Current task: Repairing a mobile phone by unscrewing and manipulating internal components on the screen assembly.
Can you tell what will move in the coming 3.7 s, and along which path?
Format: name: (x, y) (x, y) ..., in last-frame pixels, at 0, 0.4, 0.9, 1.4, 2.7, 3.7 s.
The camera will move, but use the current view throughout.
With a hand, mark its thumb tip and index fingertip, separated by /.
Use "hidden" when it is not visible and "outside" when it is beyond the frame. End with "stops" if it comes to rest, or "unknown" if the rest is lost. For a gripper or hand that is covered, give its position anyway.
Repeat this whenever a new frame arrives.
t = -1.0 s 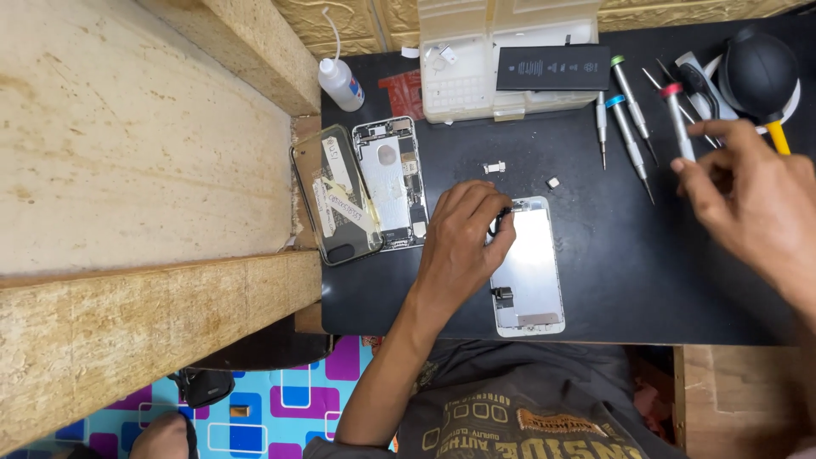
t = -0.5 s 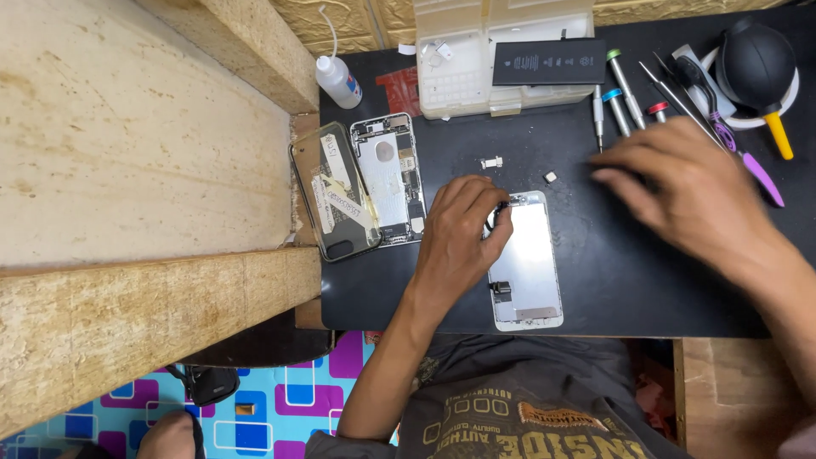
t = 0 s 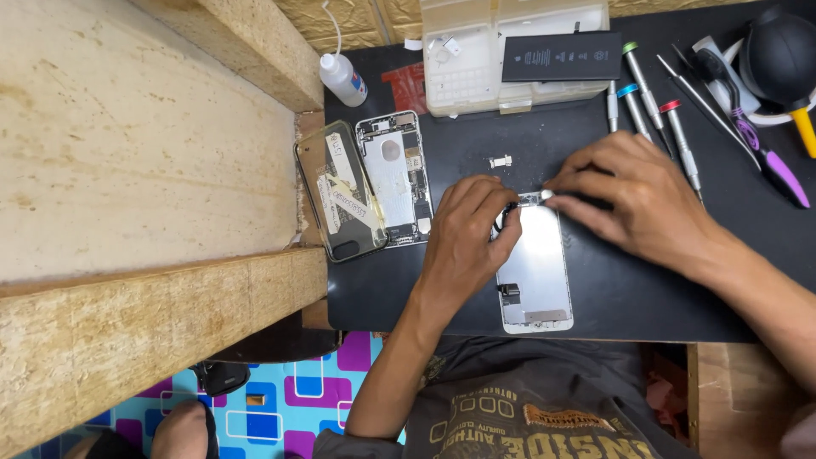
small square silver phone component: (547, 194) (526, 204) (524, 201) (524, 200) (526, 201) (530, 196)
left hand: (512, 210)/(516, 202) (513, 210)/(515, 202) (514, 210)/(517, 203) (512, 208)/(515, 203) (516, 204)/(520, 198) (521, 195)/(524, 186)
right hand: (551, 209)/(553, 188) (530, 213)/(535, 197) (528, 211)/(532, 193) (538, 209)/(539, 198) (548, 219)/(529, 202) (545, 219)/(531, 201)

